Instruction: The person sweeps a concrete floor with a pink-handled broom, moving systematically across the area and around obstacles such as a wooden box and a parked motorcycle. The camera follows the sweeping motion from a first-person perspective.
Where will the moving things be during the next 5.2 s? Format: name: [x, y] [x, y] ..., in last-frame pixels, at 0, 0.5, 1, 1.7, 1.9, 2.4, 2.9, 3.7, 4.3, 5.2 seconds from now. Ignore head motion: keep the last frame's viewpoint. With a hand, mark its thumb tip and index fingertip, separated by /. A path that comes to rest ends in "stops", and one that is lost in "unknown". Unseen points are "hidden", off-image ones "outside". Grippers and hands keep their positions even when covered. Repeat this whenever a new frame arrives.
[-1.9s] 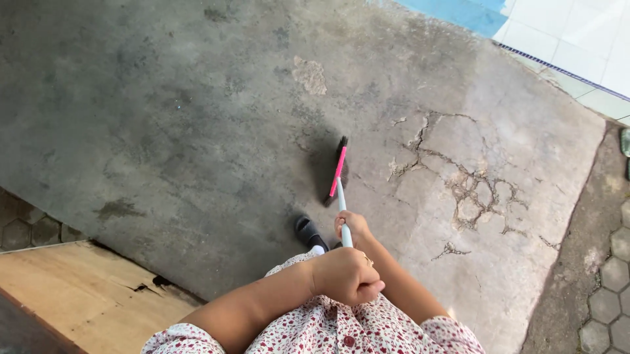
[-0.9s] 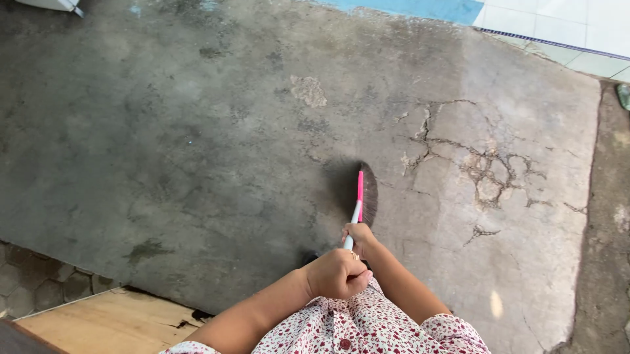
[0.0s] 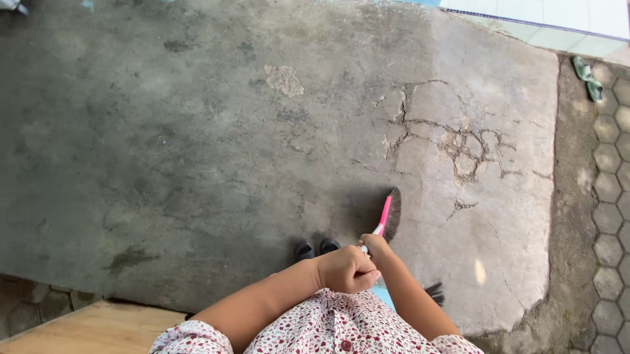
pink broom with pale handle: [381, 226] [377, 225] [350, 228] [292, 207] [306, 196] [286, 205] [256, 183] [234, 198] [305, 181] [300, 144]
left hand: [375, 276]/[351, 277] [392, 274]/[369, 280] [331, 271]/[317, 281] [316, 298]/[295, 301] [319, 309]/[297, 311] [284, 274]/[260, 283] [266, 285]/[245, 289] [235, 278]/[214, 286] [278, 256]/[256, 263] [300, 225]/[281, 234]
right hand: [361, 241]/[363, 241] [365, 239]/[366, 242] [331, 244]/[339, 239] [303, 227]/[304, 227] [314, 224]/[315, 223] [292, 229]/[292, 229] [276, 213]/[278, 214] [251, 222]/[255, 221] [304, 210]/[305, 207] [306, 184]/[306, 182]

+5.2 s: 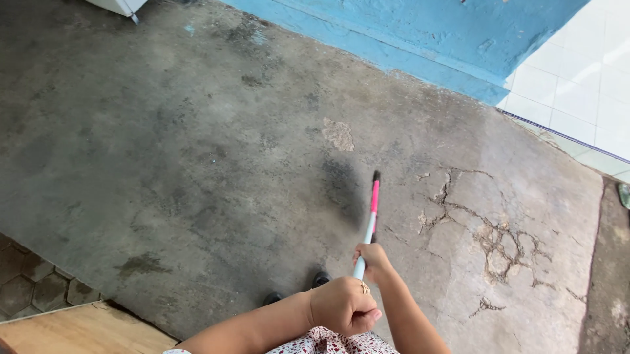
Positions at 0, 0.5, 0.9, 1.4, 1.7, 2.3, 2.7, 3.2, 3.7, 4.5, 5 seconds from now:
pink broom with pale handle: [372, 218] [371, 228] [340, 222] [364, 216] [331, 222] [308, 198] [335, 214] [282, 204] [311, 213] [304, 196] [315, 213]
left hand: [375, 314]/[353, 316] [371, 296]/[352, 300] [358, 287]/[338, 296] [357, 303]/[335, 302] [325, 281]/[301, 282] [313, 301]/[295, 300] [302, 281]/[280, 280] [288, 287]/[268, 288] [283, 282]/[259, 282] [294, 290]/[274, 291] [323, 264]/[299, 265]
right hand: [357, 251]/[358, 249] [348, 253]/[350, 255] [333, 251]/[330, 252] [355, 252]/[353, 253] [323, 256]/[317, 257] [312, 238]/[312, 238] [322, 241]/[324, 240] [289, 237]/[290, 235] [304, 247]/[306, 244] [307, 234]/[307, 234] [313, 242]/[316, 245]

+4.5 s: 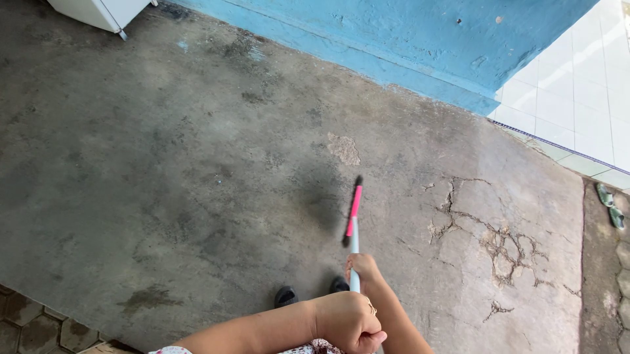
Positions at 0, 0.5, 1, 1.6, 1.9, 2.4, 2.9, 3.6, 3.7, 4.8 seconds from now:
pink broom with pale handle: [354, 226] [356, 240] [368, 210] [374, 224] [349, 208] [407, 198] [352, 206] [397, 207] [380, 216] [373, 215]
left hand: [382, 335]/[357, 336] [394, 301]/[369, 303] [432, 310]/[402, 311] [403, 283]/[383, 288] [415, 286]/[396, 291] [426, 277]/[404, 281] [415, 271]/[396, 278] [419, 272]/[397, 277] [415, 274]/[394, 280] [425, 275]/[404, 284]
right hand: [349, 262]/[350, 262] [344, 265]/[349, 269] [367, 252]/[368, 251] [357, 263]/[361, 259] [349, 244]/[351, 243] [387, 238]/[390, 236] [354, 240]/[353, 238] [379, 245]/[379, 241] [367, 258]/[370, 258] [364, 258]/[367, 254]

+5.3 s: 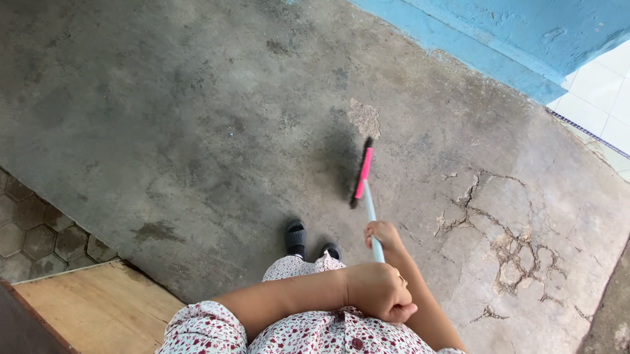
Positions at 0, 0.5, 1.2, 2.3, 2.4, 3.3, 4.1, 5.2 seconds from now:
pink broom with pale handle: [367, 192] [347, 188] [336, 143] [366, 128] [376, 122] [286, 148] [275, 161] [264, 147]
left hand: [411, 306]/[387, 302] [348, 252]/[328, 252] [381, 246]/[359, 244] [436, 203]/[413, 211] [429, 207]/[406, 213] [332, 211]/[314, 217] [305, 217]/[286, 226] [300, 171]/[285, 185]
right hand: [367, 229]/[368, 227] [338, 227]/[340, 228] [343, 187]/[343, 188] [371, 172]/[374, 170] [377, 171]/[379, 170] [302, 184]/[302, 184] [288, 192]/[285, 190] [284, 181]/[285, 180]

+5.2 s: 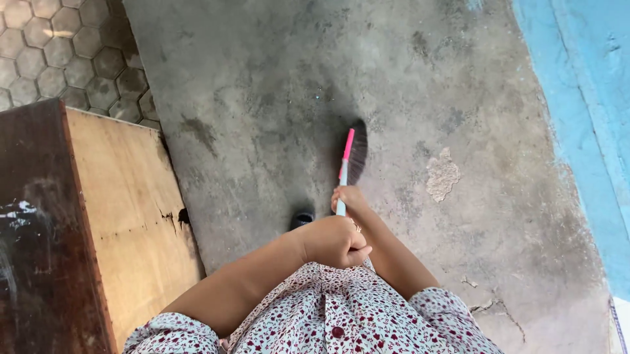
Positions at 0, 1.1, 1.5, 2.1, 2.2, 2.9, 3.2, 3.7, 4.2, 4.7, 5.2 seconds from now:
pink broom with pale handle: [345, 166] [366, 145] [347, 107] [317, 122] [298, 111] [351, 69] [318, 74] [296, 22] [294, 75] [254, 74] [286, 175]
left hand: [368, 256]/[344, 255] [385, 214]/[360, 222] [392, 221]/[372, 222] [315, 169]/[298, 175] [306, 162]/[288, 169] [346, 126]/[329, 133] [343, 95]/[325, 108] [405, 56]/[385, 75] [338, 61]/[326, 87] [361, 72]/[355, 95] [415, 60]/[411, 77]
right hand: [335, 190]/[336, 192] [354, 178]/[357, 176] [354, 156]/[354, 153] [322, 155]/[317, 159] [307, 145]/[304, 150] [356, 120]/[357, 116] [326, 117]/[325, 121] [332, 77]/[330, 77] [320, 100]/[318, 97] [298, 90]/[300, 91] [326, 148]/[328, 145]

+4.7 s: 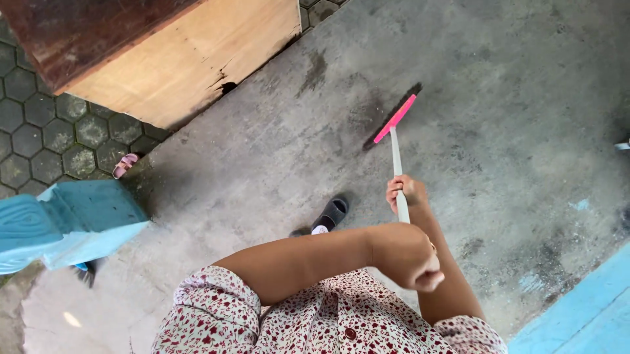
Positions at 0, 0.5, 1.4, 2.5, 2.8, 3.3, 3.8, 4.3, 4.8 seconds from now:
pink broom with pale handle: [395, 146] [311, 211] [413, 172] [387, 167] [303, 199] [263, 223] [277, 179] [217, 189] [294, 95]
left hand: [438, 275]/[414, 270] [468, 322]/[449, 319] [581, 270]/[556, 269] [517, 248]/[494, 250] [475, 263]/[457, 261] [387, 249]/[378, 249] [363, 263]/[351, 266] [339, 184]/[332, 194] [380, 135]/[368, 146]
right hand: [393, 179]/[394, 181] [350, 228]/[353, 231] [437, 196]/[438, 194] [407, 182]/[408, 182] [347, 206]/[348, 204] [309, 215]/[308, 216] [311, 188]/[312, 187] [267, 184]/[267, 186] [331, 120]/[331, 122]

